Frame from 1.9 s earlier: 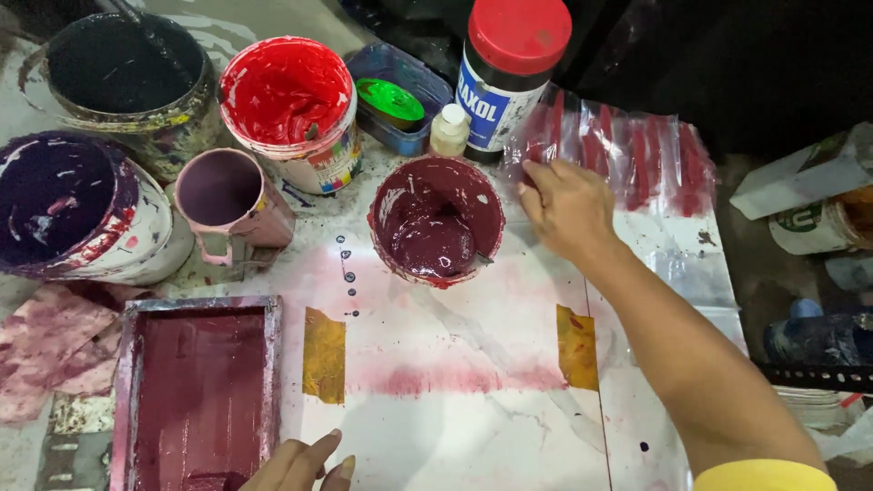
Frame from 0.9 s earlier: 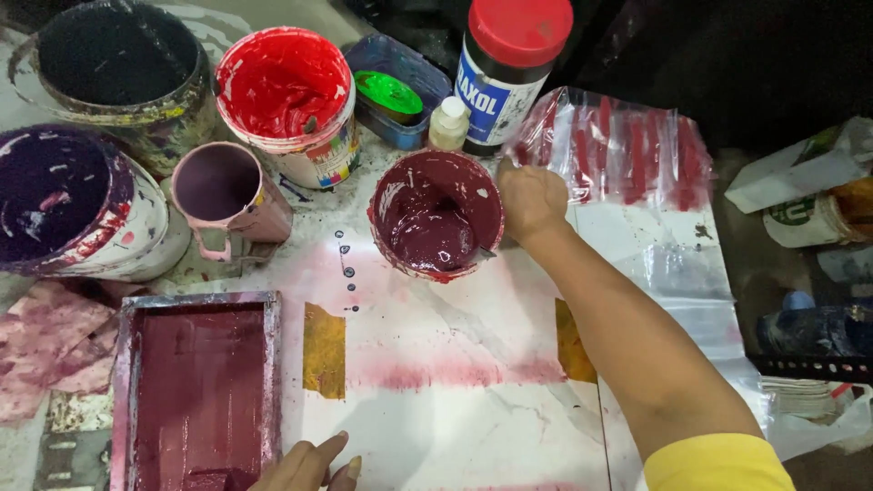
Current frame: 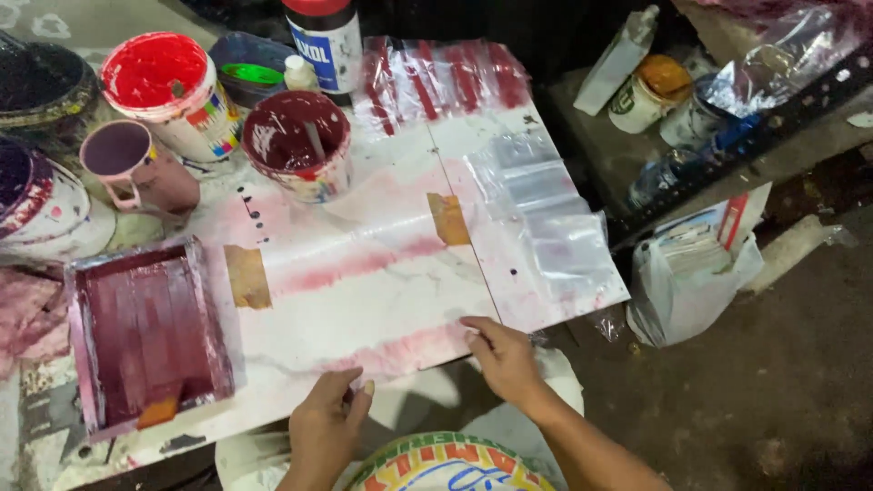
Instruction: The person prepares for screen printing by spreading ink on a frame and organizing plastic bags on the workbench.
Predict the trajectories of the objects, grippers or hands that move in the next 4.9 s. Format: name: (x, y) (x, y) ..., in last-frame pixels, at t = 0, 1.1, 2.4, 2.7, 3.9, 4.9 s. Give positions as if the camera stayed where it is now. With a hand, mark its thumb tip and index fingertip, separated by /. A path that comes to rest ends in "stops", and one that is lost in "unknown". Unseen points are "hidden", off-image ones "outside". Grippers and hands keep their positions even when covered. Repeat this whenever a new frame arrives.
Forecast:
left hand: (366, 388)/(359, 373) (513, 174)/(502, 157) (497, 163)/(487, 149) (494, 159)/(490, 150) (510, 126)/(505, 134) (521, 188)/(519, 197)
right hand: (472, 337)/(463, 323) (545, 243)/(552, 234) (557, 242)/(585, 221) (562, 245)/(590, 222) (561, 243)/(582, 223) (543, 227)/(558, 206)

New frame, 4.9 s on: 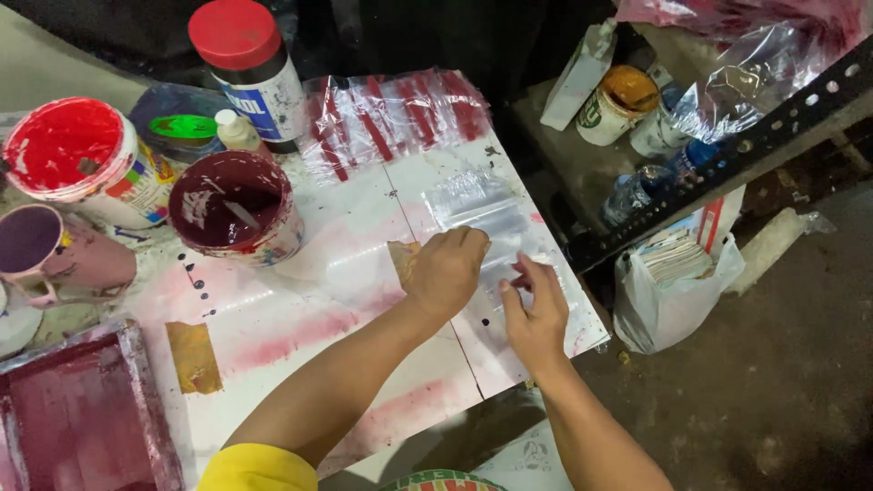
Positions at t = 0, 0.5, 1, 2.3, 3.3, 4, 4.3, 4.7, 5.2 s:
clear plastic bag: (499, 259) (494, 260) (503, 226) (564, 253) (551, 241) (529, 245) (567, 202) (546, 169) (515, 121)
left hand: (477, 240)/(476, 249) (474, 240)/(475, 234) (498, 201)/(484, 206) (433, 178)/(416, 152) (488, 244)/(494, 248) (501, 236)/(505, 249) (517, 291)/(518, 266) (520, 301)/(542, 275) (534, 300)/(552, 286)
right hand: (504, 280)/(517, 257) (512, 251)/(521, 232) (495, 225)/(507, 198) (564, 271)/(574, 264) (613, 265)/(589, 243) (561, 208)/(540, 194) (629, 164)/(595, 159) (602, 129)/(576, 145) (559, 61)/(549, 88)

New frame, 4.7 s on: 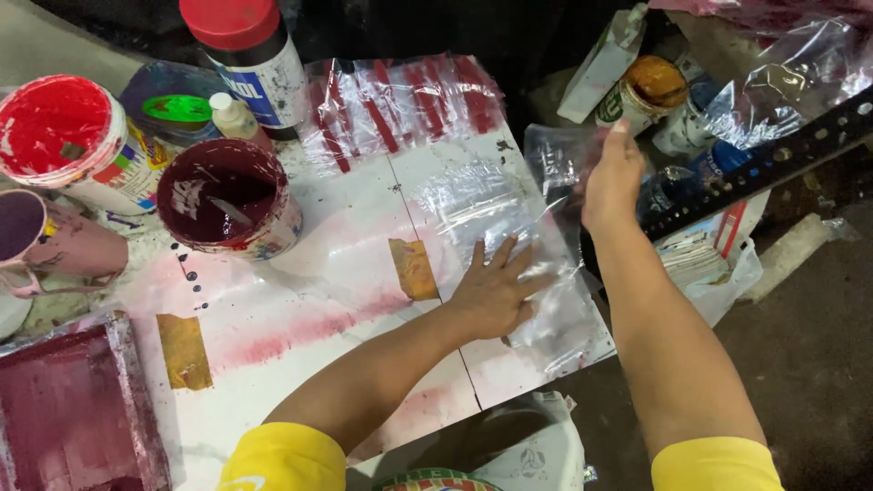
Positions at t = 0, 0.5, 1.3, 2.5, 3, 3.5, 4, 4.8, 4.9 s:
clear plastic bag: (562, 166) (531, 113) (396, 294) (285, 404) (292, 378) (306, 406) (317, 393) (304, 402) (301, 400)
left hand: (525, 307)/(551, 280) (540, 308)/(560, 293) (383, 294)/(365, 263) (154, 393)/(185, 385) (153, 401)/(180, 390) (183, 432)/(161, 422) (203, 444)/(201, 419) (167, 471)/(150, 449) (181, 471)/(163, 437)
right hand: (627, 126)/(596, 141) (585, 48)/(571, 78) (405, 233)/(385, 226) (460, 370)/(380, 354) (438, 367)/(408, 368) (446, 341)/(426, 335) (427, 338)/(418, 332) (423, 351)/(421, 339) (419, 355)/(417, 342)

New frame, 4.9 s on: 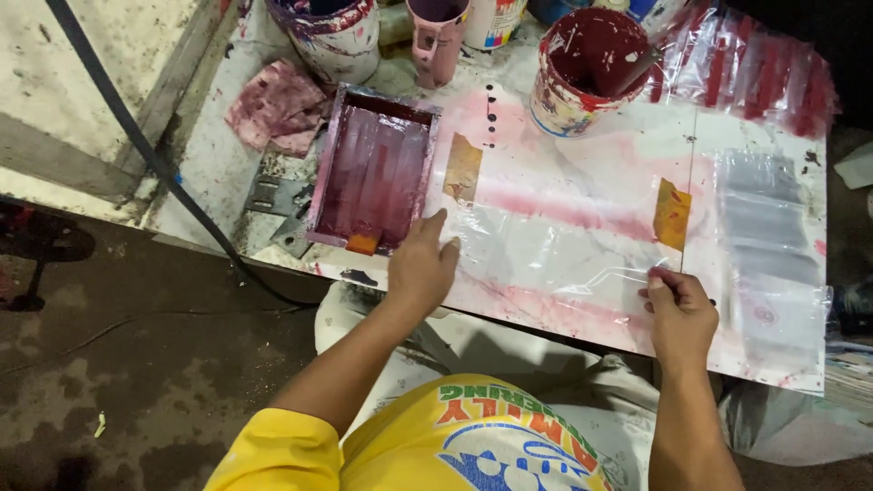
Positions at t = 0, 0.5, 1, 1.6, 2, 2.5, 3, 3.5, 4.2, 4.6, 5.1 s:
ink-stained screen printing frame: (375, 172) (375, 173) (349, 165) stops
left hand: (454, 246)/(443, 217) (469, 239)/(443, 210) (437, 231)/(420, 210) (484, 271)/(485, 243) (495, 282)/(482, 245) (493, 271)/(466, 238) (495, 267)/(464, 235) (505, 287)/(491, 238) (509, 292)/(497, 239) stops
right hand: (655, 282)/(656, 272) (657, 280)/(652, 276) (657, 280)/(652, 274) (655, 283)/(655, 274) (658, 283)/(658, 275) (654, 276)/(655, 267) (659, 274)/(661, 261) (633, 300)/(637, 278) (616, 324)/(626, 281) (614, 313)/(628, 273) (596, 343)/(610, 290)

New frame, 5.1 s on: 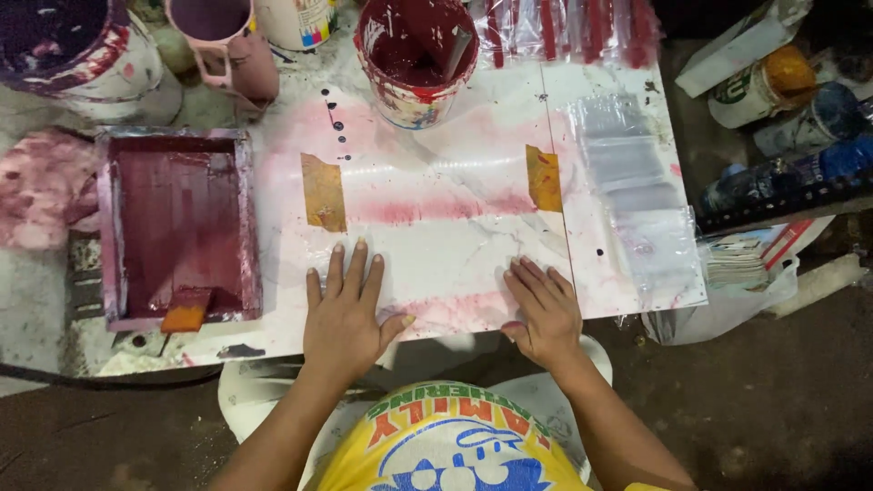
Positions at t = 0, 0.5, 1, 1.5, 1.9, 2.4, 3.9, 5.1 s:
left hand: (412, 317)/(379, 261) (411, 316)/(374, 262) (406, 309)/(359, 260) (406, 313)/(358, 264) (402, 311)/(351, 266) (432, 317)/(397, 261) stops
right hand: (501, 337)/(504, 275) (495, 321)/(505, 266) (494, 322)/(505, 270) (495, 321)/(509, 270) (494, 319)/(508, 268) (492, 316)/(506, 267) (524, 241)/(564, 205) (509, 262)/(526, 247)

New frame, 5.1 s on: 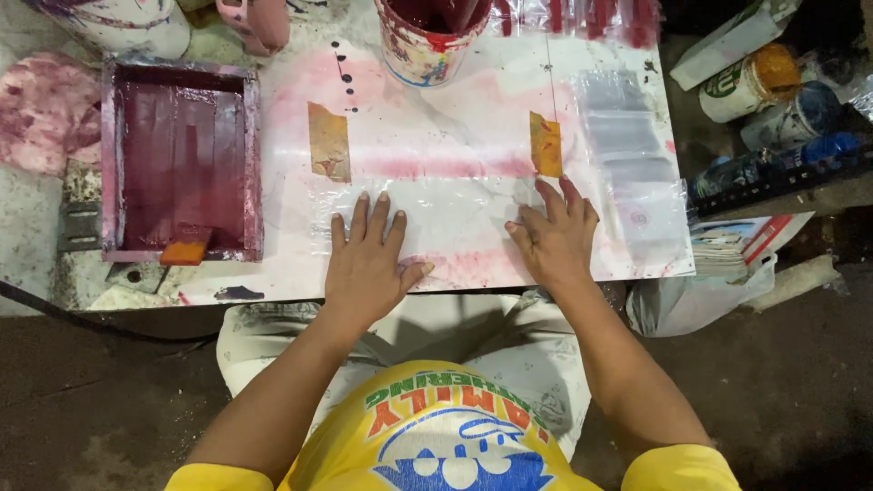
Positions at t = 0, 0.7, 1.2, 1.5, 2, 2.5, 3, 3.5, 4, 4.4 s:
left hand: (429, 266)/(400, 218) (429, 265)/(398, 216) (429, 263)/(397, 215) (429, 262)/(397, 214) (429, 262)/(398, 214) (430, 263)/(399, 214) (429, 266)/(398, 215) (427, 262)/(391, 212) (419, 255)/(378, 202) (367, 252)/(341, 215)
right hand: (507, 223)/(523, 212) (564, 211)/(551, 223) (559, 210)/(555, 196) (529, 213)/(528, 204) (535, 215)/(534, 211) (536, 216)/(537, 221) (534, 221)/(537, 223) (536, 219)/(540, 223) (553, 214)/(553, 208) (555, 222)/(556, 207)

